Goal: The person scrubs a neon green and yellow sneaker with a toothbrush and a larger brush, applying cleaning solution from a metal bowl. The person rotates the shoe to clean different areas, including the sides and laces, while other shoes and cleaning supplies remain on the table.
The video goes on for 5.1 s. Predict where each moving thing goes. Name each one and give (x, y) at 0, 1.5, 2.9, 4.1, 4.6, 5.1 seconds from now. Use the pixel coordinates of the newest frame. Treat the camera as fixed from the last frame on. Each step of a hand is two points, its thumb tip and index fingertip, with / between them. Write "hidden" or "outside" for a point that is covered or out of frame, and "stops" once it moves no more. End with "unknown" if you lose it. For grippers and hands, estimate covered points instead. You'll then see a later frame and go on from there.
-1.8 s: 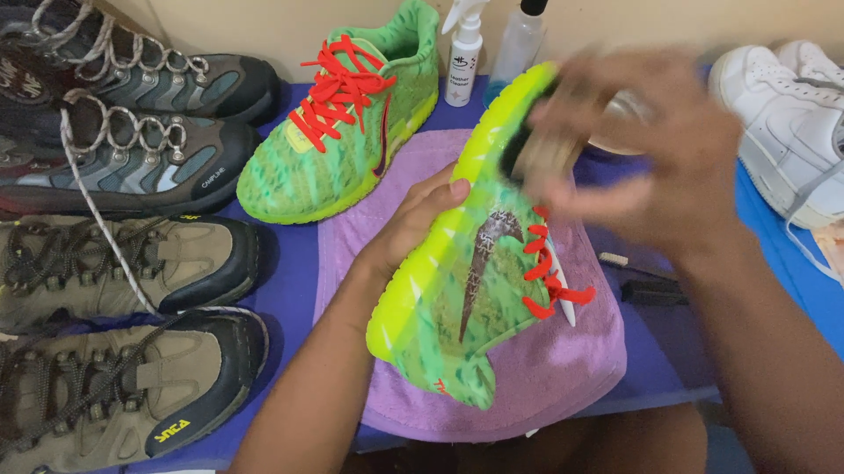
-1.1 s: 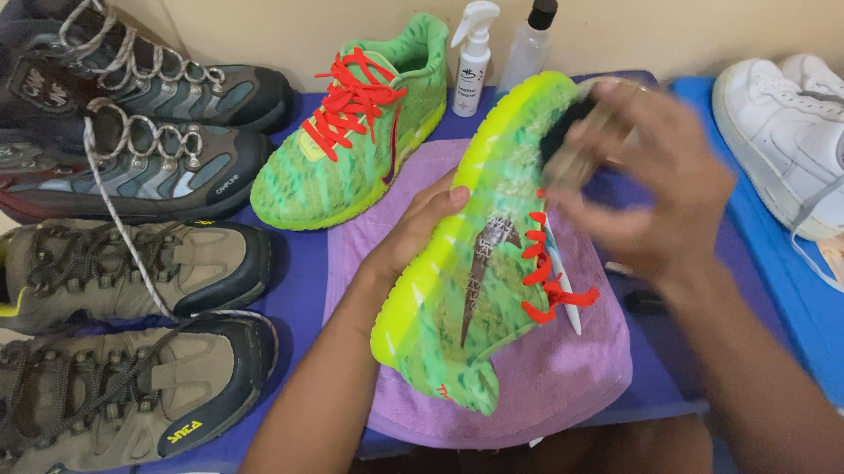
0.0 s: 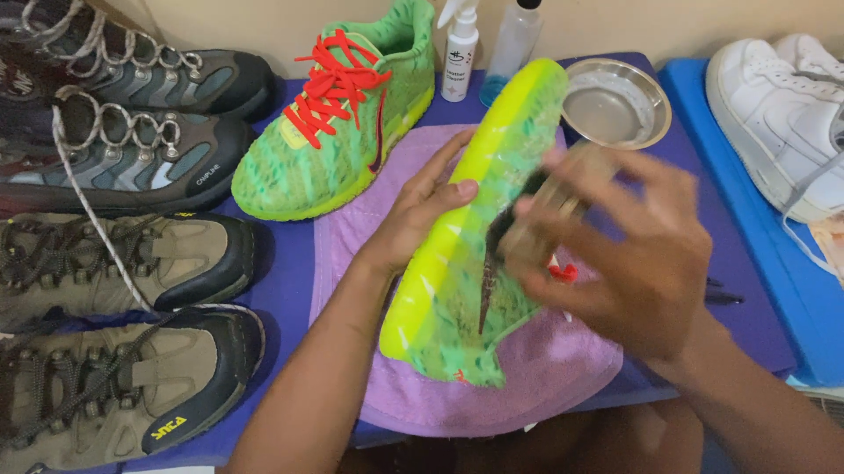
neon green and yellow sneaker with red laces: (472, 237) (481, 230) (483, 225) stops
wooden brush with black bristles: (541, 217) (530, 343) (539, 264) (476, 385) (497, 392) (477, 378)
right hand: (516, 247)/(520, 210) (511, 409)/(504, 365) (493, 264)/(510, 215) (463, 415)/(453, 391) (505, 395)/(476, 400) (453, 435)/(440, 402)

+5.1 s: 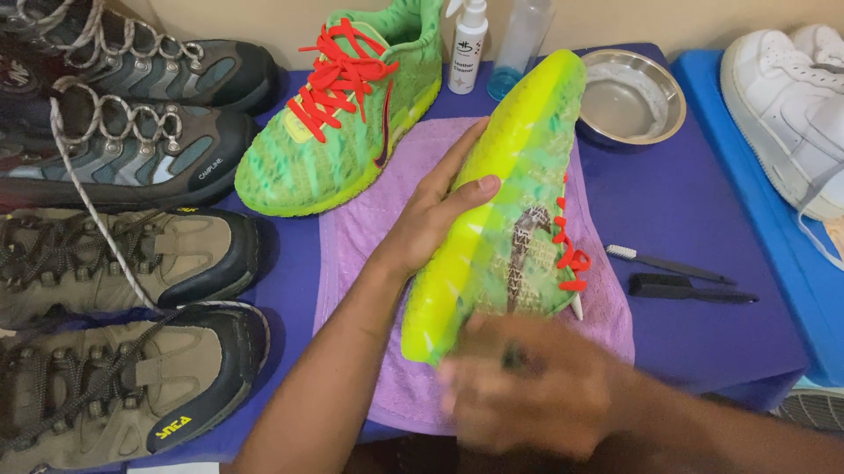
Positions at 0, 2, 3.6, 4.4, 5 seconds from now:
wooden brush with black bristles: (491, 375) (593, 277) (526, 414) (513, 325) (575, 126)
right hand: (467, 432)/(453, 399) (542, 317)/(571, 288) (505, 389)/(489, 371) (501, 378)/(496, 337) (517, 172)/(551, 134)

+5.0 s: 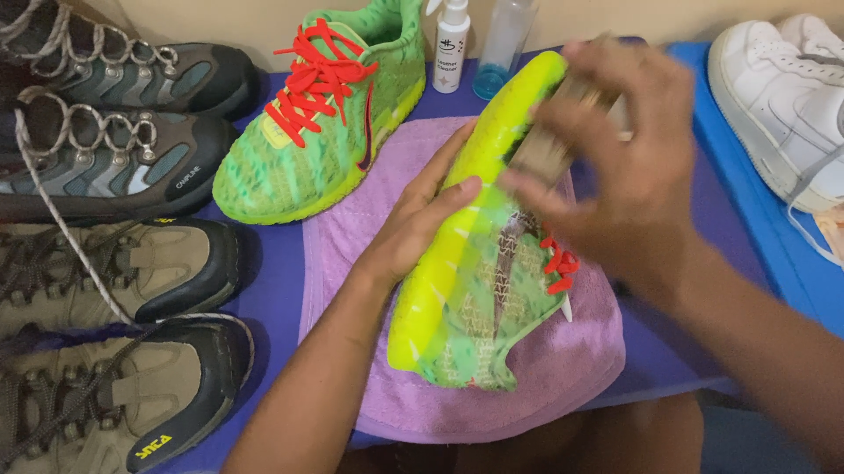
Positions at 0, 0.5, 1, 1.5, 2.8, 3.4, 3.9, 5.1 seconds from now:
neon green and yellow sneaker with red laces: (480, 234) (481, 240) (482, 235) (483, 235) (468, 242) (452, 253) (437, 254) (450, 254)
wooden brush with black bristles: (557, 129) (460, 241) (526, 217) (574, 179) (555, 210) (539, 212) (528, 206) (540, 127)
left hand: (471, 179)/(473, 126) (459, 168)/(474, 126) (460, 166)/(474, 127) (460, 166)/(473, 126) (466, 198)/(477, 165) (449, 191)/(475, 176) (425, 186)/(466, 199) (439, 190)/(475, 183)
right hand: (499, 177)/(532, 137) (442, 266)/(442, 245) (506, 275)/(509, 226) (535, 245)/(576, 150) (518, 276)/(539, 205) (512, 285)/(523, 207) (511, 280)/(500, 196) (504, 212)/(516, 111)

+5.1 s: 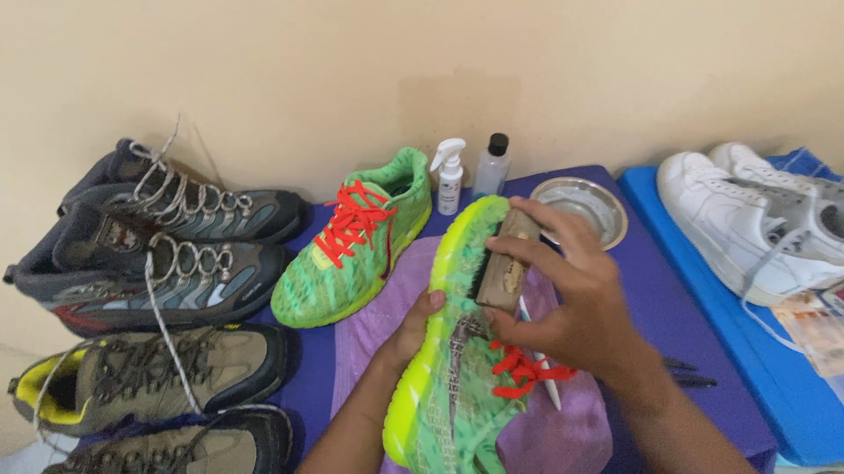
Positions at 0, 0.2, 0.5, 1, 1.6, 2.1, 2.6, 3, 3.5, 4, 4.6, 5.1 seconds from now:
wooden brush with black bristles: (504, 261) (492, 336) (513, 257) (514, 253) (485, 290) (482, 284) (488, 272) (489, 269) (486, 286) (493, 311) (503, 251) (507, 275)
left hand: (443, 291)/(473, 282) (438, 292)/(468, 292) (437, 288)/(470, 282) (437, 289)/(471, 284) (441, 292)/(470, 283) (442, 287)/(469, 276) (444, 289)/(470, 274) (445, 291)/(469, 280) (449, 294)/(473, 264) (451, 292)/(468, 254) (436, 283)/(465, 282) (444, 287)/(466, 265)
right hand: (486, 317)/(486, 253) (491, 389)/(474, 315) (488, 306)/(498, 250) (495, 301)/(499, 247) (472, 329)/(480, 267) (471, 317)/(475, 261) (474, 311)/(482, 250) (471, 311)/(483, 247) (475, 315)/(483, 253) (488, 357)/(479, 289) (482, 299)/(501, 240) (489, 326)/(497, 269)

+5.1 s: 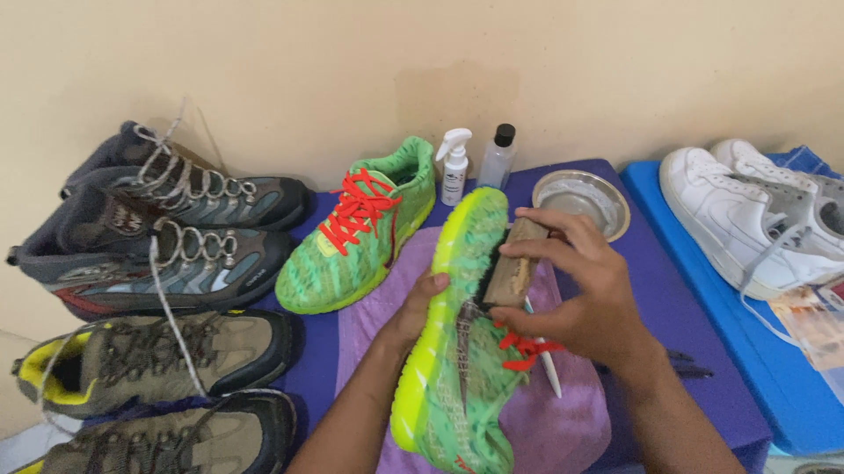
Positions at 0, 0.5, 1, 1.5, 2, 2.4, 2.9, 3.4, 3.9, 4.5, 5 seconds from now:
neon green and yellow sneaker with red laces: (456, 337) (462, 329) (473, 324) (469, 320) (472, 320) (473, 321) (475, 321) (476, 323) (470, 325) stops
wooden brush with black bristles: (512, 266) (507, 370) (493, 443) (491, 388) (507, 358) (537, 367) (541, 374) (537, 356) (501, 315) (472, 357) (494, 329)
left hand: (446, 279)/(468, 258) (449, 279)/(460, 243) (459, 281)/(450, 231) (467, 280)/(454, 232) stops
right hand: (493, 317)/(503, 260) (497, 424)/(490, 349) (481, 463)/(473, 440) (471, 450)/(486, 378) (483, 438)/(502, 357) (534, 440)/(539, 356) (530, 451)/(553, 371) (528, 422)/(559, 326) (481, 376)/(501, 310) (466, 404)/(462, 343) (484, 365)/(484, 306)

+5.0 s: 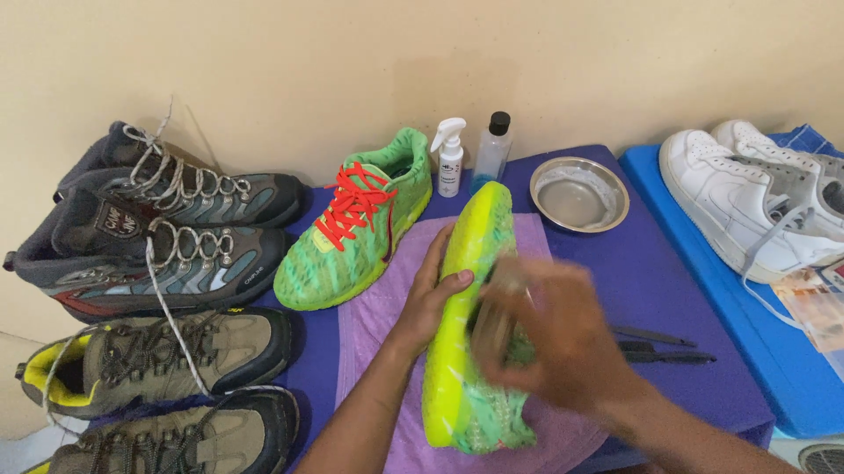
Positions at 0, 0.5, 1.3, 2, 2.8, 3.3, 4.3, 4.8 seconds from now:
wooden brush with black bristles: (494, 320) (509, 311) (516, 372) (493, 238) (483, 297) (484, 244) (468, 276) (502, 265)
left hand: (469, 274)/(455, 223) (469, 273)/(456, 223) (469, 273)/(454, 222) (466, 273)/(456, 223) (442, 249)/(448, 224) stops
right hand: (485, 356)/(484, 298) (492, 358)/(497, 306) (512, 387)/(499, 344) (464, 276)/(474, 227) (460, 317)/(473, 275) (445, 268)/(470, 237) (441, 298)/(453, 260) (465, 294)/(494, 252)

